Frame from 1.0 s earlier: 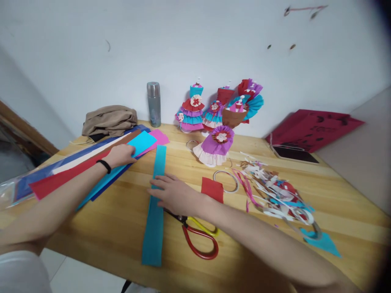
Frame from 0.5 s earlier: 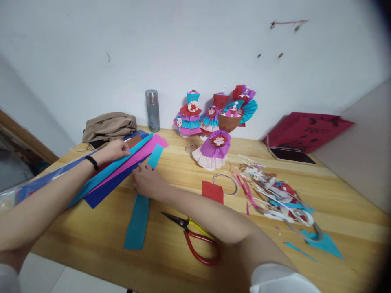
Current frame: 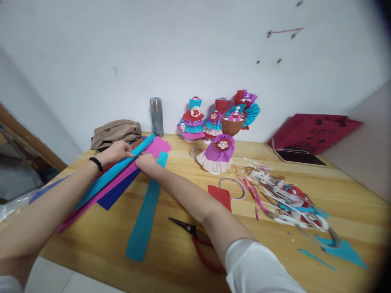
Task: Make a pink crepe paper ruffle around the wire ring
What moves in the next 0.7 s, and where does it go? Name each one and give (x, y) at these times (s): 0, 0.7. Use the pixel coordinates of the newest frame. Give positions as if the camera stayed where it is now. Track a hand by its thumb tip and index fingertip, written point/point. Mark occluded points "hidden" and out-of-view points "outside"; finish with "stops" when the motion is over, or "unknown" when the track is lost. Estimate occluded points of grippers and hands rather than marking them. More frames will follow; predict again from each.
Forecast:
pink crepe paper sheet: (121, 176) (131, 177)
stack of colored crepe paper sheets: (107, 177) (112, 182)
right hand: (133, 166)/(133, 161) (162, 166)/(155, 166)

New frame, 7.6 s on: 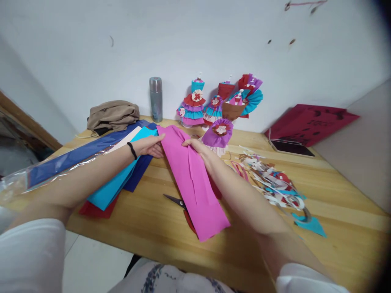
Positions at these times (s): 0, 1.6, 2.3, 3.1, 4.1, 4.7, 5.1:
pink crepe paper sheet: (192, 181) hidden (179, 213) (188, 215) stops
red and yellow handled scissors: (183, 204) (199, 204) (197, 189) (175, 166) stops
small red paper piece: hidden (216, 187) (216, 187) (205, 155) (223, 165) (231, 165) (236, 163)
silver wire ring: hidden (226, 171) (226, 171) (226, 171) (211, 171) (214, 183) (197, 167)

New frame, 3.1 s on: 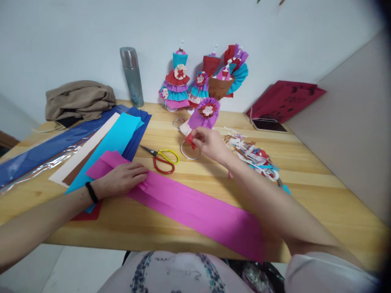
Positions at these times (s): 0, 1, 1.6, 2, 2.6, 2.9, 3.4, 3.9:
small red paper piece: (191, 141) (211, 151) (220, 149) (223, 146) (187, 136) (163, 102) (158, 123) (161, 125)
silver wire ring: (190, 151) (198, 156) (202, 170) (183, 155) (159, 125) (163, 131) (162, 138) (160, 143)
left hand: (142, 177)/(146, 179) (208, 165)/(203, 156) (216, 174)/(210, 159) (179, 159)/(184, 130) (158, 134)/(168, 127) (161, 138)/(165, 134) (158, 145)/(155, 144) unknown
right hand: (195, 141)/(191, 141) (215, 152)/(212, 152) (223, 143)/(223, 145) (236, 145)/(233, 145) (199, 143)/(190, 138) (175, 119)/(166, 110) (167, 127)/(160, 127) (167, 157)/(163, 156)

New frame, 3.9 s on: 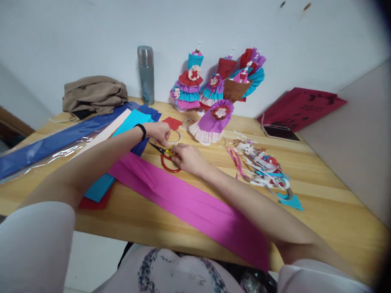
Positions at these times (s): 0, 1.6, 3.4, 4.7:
pink crepe paper sheet: (186, 203) (186, 203) (173, 184) (163, 175)
red and yellow handled scissors: (167, 155) (173, 142) (207, 173) (272, 199)
right hand: (175, 155)/(170, 154) (169, 145)/(165, 136) (201, 175)/(198, 168) (267, 198)/(247, 185)

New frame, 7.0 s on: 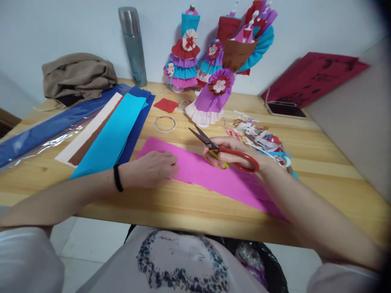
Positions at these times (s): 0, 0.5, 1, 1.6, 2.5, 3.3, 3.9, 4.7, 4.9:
pink crepe paper sheet: (205, 173) (231, 177) (220, 176) (208, 175) (201, 173) stops
red and yellow handled scissors: (220, 152) (190, 174) (198, 161) (233, 167) (211, 176) stops
left hand: (171, 176)/(168, 176) (172, 165)/(170, 169) unknown
right hand: (216, 155)/(206, 155) (185, 184)/(185, 174) (189, 169)/(187, 159) (220, 177)/(211, 158) (205, 185)/(200, 168) (206, 181)/(201, 167) (210, 177)/(201, 165) (209, 176)/(202, 165) unknown

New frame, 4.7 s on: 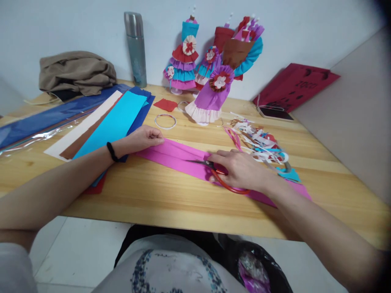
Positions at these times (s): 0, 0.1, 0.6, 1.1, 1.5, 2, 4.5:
pink crepe paper sheet: (205, 167) (205, 167) (205, 167) (204, 168) (200, 166) (197, 166) (194, 166)
red and yellow handled scissors: (214, 168) (214, 168) (214, 168) (214, 168) (208, 166) (207, 165) (204, 164)

